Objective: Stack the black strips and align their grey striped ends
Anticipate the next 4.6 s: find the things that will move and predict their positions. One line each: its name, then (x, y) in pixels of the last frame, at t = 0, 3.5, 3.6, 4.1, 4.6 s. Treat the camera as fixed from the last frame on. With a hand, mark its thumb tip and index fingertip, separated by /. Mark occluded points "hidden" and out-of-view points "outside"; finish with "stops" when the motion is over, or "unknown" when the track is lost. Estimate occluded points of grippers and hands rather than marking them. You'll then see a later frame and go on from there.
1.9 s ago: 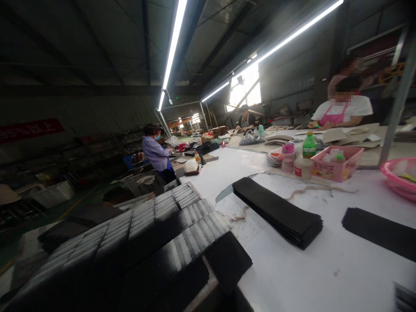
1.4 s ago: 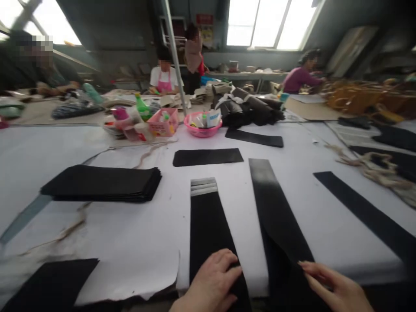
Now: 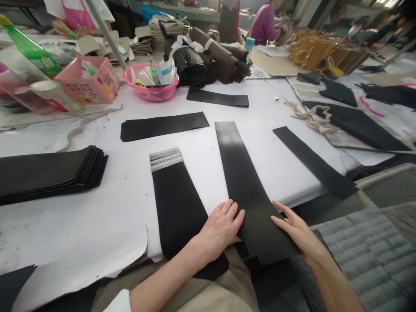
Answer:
black strip with grey end: (252, 198) (188, 207) (174, 211) (163, 199) (172, 201)
left hand: (242, 238)/(245, 211) (159, 218)/(165, 192) (159, 218)/(160, 188) (141, 178)/(154, 173) (152, 185)/(162, 182)
right hand: (273, 215)/(273, 203) (197, 169)/(195, 166) (190, 173)/(188, 170) (173, 156)/(178, 158) (175, 160)/(182, 163)

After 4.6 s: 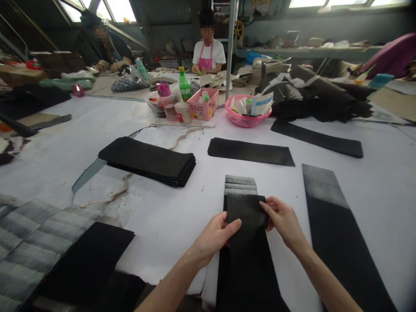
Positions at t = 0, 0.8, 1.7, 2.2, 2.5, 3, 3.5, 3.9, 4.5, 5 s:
black strip with grey end: (250, 256) (253, 263) (249, 244) (248, 241) (247, 239) stops
left hand: (242, 229)/(243, 224) outside/(237, 307) (229, 200)/(225, 209) stops

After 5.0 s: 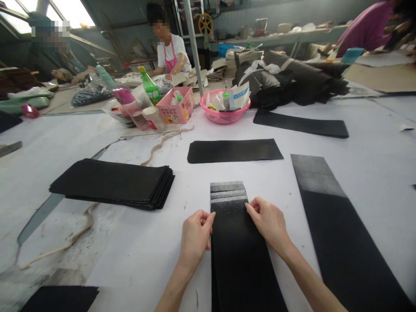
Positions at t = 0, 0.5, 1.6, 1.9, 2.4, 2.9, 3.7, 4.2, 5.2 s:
black strip with grey end: (242, 257) (243, 259) (246, 270) (245, 268) (246, 269) (246, 269) (247, 272) (246, 272) (251, 280)
left hand: (215, 212)/(211, 226) (215, 212)/(211, 225) (219, 217)/(227, 208) (221, 213)/(227, 207) (218, 209)/(222, 204) (219, 204)/(223, 199) (223, 210)/(227, 202) (224, 210)/(228, 200) (215, 213)/(219, 204)
right hand: (249, 204)/(253, 213) (249, 204)/(253, 211) (237, 203)/(235, 200) (235, 202)/(233, 199) (236, 201)/(233, 198) (234, 202)/(231, 202) (234, 208)/(228, 204) (237, 207)/(229, 205) (244, 207)/(235, 203)

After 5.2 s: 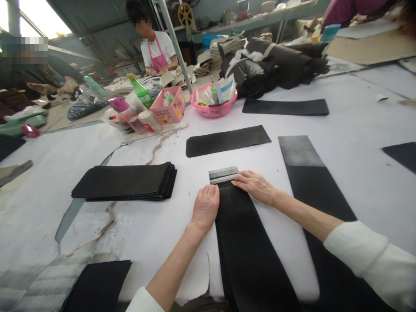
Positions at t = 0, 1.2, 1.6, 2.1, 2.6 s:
left hand: (215, 195)/(218, 187) (210, 197)/(213, 197) (226, 195)/(232, 184) (226, 195)/(229, 184) (218, 199)/(222, 192)
right hand: (239, 186)/(231, 184) (248, 185)/(241, 184) (249, 185)/(242, 184) (245, 186)/(236, 182) (251, 182)/(243, 180)

